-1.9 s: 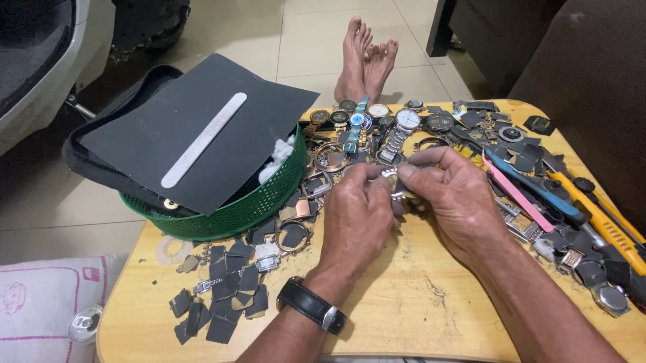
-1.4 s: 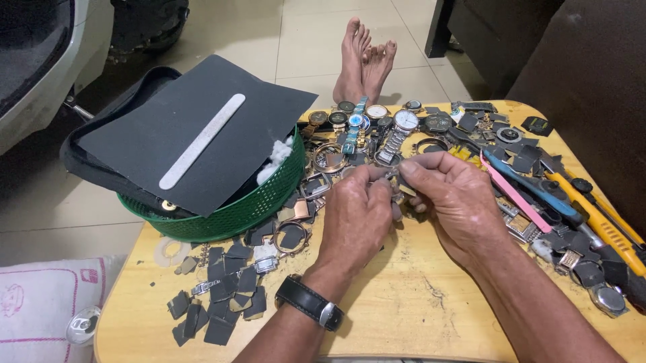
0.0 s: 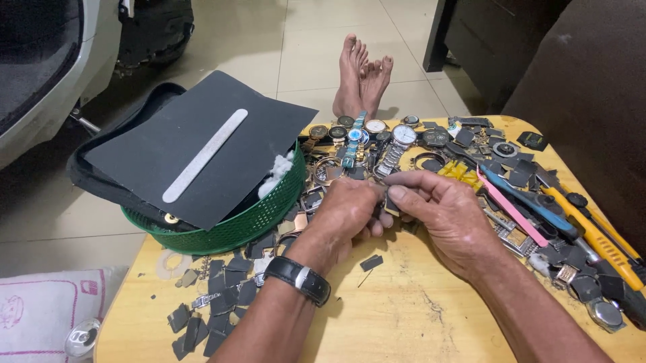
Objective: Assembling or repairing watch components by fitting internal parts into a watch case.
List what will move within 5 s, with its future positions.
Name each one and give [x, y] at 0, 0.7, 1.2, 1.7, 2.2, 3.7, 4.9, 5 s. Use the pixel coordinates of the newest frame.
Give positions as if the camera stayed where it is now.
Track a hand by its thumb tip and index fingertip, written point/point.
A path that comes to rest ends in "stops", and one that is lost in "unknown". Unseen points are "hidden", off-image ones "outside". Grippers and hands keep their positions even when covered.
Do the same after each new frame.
silver watch case: [382, 198] [386, 196] [389, 194] [389, 196] [389, 190] [397, 199] stops
small folded sandpaper piece: [391, 205] [392, 192] [398, 195] [398, 197] [400, 195] [400, 188] [396, 192] [396, 191]
left hand: [377, 196]/[389, 202] [393, 210]/[404, 204] [373, 200]/[393, 202] [371, 190]/[388, 196] [374, 184]/[382, 186] [384, 201]/[395, 185] [379, 195]/[393, 191] [381, 195]/[396, 190]
right hand: [387, 192]/[386, 178] [393, 182]/[393, 174] [403, 182]/[401, 171] [397, 187]/[398, 171] [401, 184]/[409, 171] [405, 179]/[408, 168] [399, 186]/[403, 172] [399, 185]/[403, 173]

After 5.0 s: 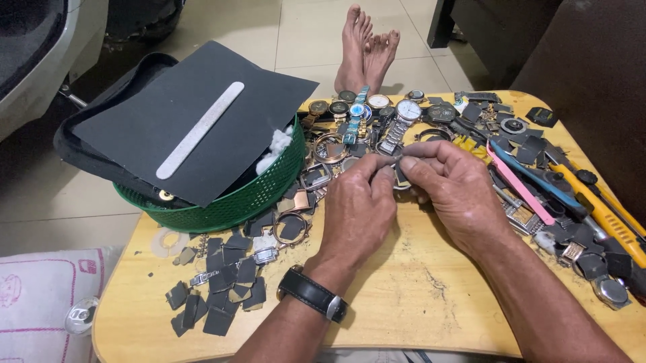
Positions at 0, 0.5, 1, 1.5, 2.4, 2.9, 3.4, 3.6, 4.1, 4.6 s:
small folded sandpaper piece: [400, 170] [405, 168] [406, 167] [405, 169] [403, 180] [407, 175] [403, 176] [405, 180] [403, 184] [404, 171]
left hand: [384, 173]/[400, 168] [380, 168]/[387, 160] [381, 169]/[382, 153] [382, 170]/[390, 158] [379, 176]/[377, 148] [384, 180]/[386, 158] [380, 179]/[386, 157] [377, 175]/[378, 155] [374, 173]/[373, 146] [383, 180]/[393, 168]

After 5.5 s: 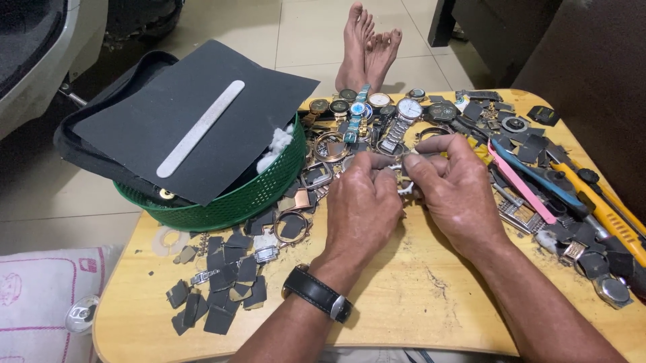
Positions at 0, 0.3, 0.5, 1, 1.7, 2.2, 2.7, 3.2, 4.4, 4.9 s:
silver watch case: [402, 179] [400, 175] [393, 171] [400, 180] [404, 182] [401, 181] [390, 169] [394, 170] [402, 175] [394, 171]
small folded sandpaper piece: [407, 164] [405, 165] [397, 184] [403, 165] hidden hidden [399, 182] [406, 172] [407, 167] [402, 177]
left hand: [383, 176]/[390, 165] [381, 174]/[387, 164] [376, 170]/[381, 161] [382, 170]/[392, 166] [385, 175]/[395, 172] [379, 176]/[385, 170] [378, 171]/[375, 163] [382, 172]/[386, 161] [388, 164]/[388, 152] [374, 171]/[390, 161]
right hand: [415, 164]/[419, 147] [413, 159]/[418, 146] [402, 176]/[411, 151] [408, 158]/[416, 146] [408, 158]/[418, 147] [412, 165]/[420, 152] [404, 173]/[417, 149] [407, 161]/[419, 143] [412, 158]/[425, 143] [409, 168]/[426, 147]

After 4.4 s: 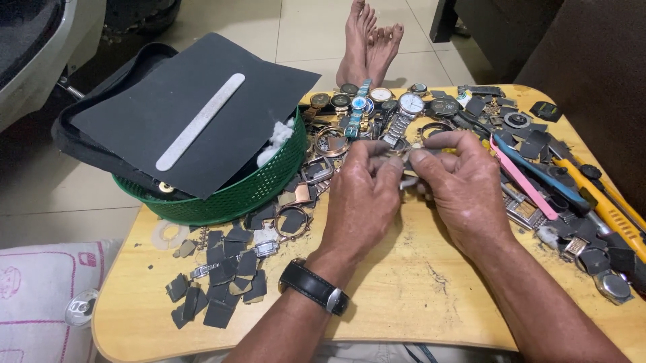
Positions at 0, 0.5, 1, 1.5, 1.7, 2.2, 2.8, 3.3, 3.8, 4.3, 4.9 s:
small folded sandpaper piece: [410, 163] [405, 174] [408, 175] [408, 168] [407, 172] [406, 176] [409, 171] [408, 181] [414, 173] [409, 174] [407, 182]
left hand: [391, 160]/[391, 149] [377, 168]/[393, 158] [379, 172]/[400, 163] [382, 168]/[402, 164] [384, 168]/[404, 165] [384, 160]/[390, 149] [388, 167]/[405, 163] [386, 169]/[406, 167] [385, 173]/[402, 163] [385, 167]/[393, 161] [389, 169]/[398, 167]
right hand: [415, 154]/[427, 140] [412, 165]/[429, 144] [409, 168]/[424, 151] [411, 161]/[422, 146] [409, 162]/[422, 149] [408, 167]/[417, 148] [414, 159]/[427, 145] [406, 170]/[419, 148] [417, 159]/[430, 144] [411, 160]/[414, 155] [403, 170]/[409, 159]

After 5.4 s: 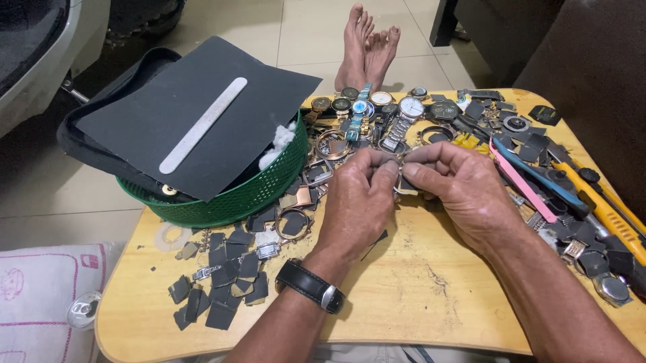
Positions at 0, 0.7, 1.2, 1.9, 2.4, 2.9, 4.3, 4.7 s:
small folded sandpaper piece: [408, 184] [413, 172] [408, 181] [407, 176] stops
left hand: [386, 168]/[396, 166] [392, 170]/[405, 164] [385, 166]/[393, 152] [387, 172]/[407, 168] [388, 178]/[398, 164] [387, 179]/[403, 165] [386, 175]/[391, 154] [387, 174]/[389, 146]
right hand: [404, 169]/[408, 156] [411, 157]/[420, 146] [403, 168]/[415, 151] [406, 164]/[413, 153] [412, 157]/[419, 155] [412, 159]/[418, 153] [414, 162]/[416, 150] [405, 160]/[411, 155]

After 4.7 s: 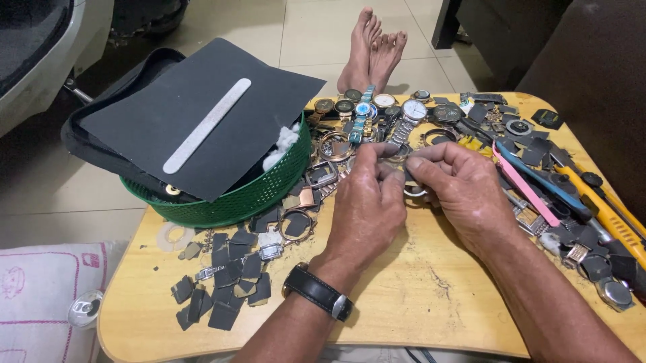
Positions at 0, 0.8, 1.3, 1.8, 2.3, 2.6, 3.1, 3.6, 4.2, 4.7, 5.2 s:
silver watch case: [413, 183] [411, 167] [410, 171] [410, 173] [409, 178] [408, 170] [410, 177] [411, 176] [405, 177] [410, 173] [410, 182]
left hand: [390, 176]/[393, 148] [398, 169]/[411, 178] [395, 170]/[409, 168] [390, 172]/[404, 168] [391, 171]/[407, 169] [401, 173]/[411, 163] [389, 176]/[391, 150] [392, 176]/[397, 166] [383, 168]/[396, 163] [398, 176]/[394, 154] [388, 177]/[375, 143]
right hand: [408, 162]/[414, 157] [422, 155]/[422, 146] [422, 155]/[424, 146] [420, 158]/[427, 147] [413, 164]/[423, 149] [420, 161]/[425, 151] [415, 166]/[421, 154] [419, 165]/[422, 146] [412, 167]/[419, 158] [420, 157]/[424, 152] [414, 166]/[419, 155]

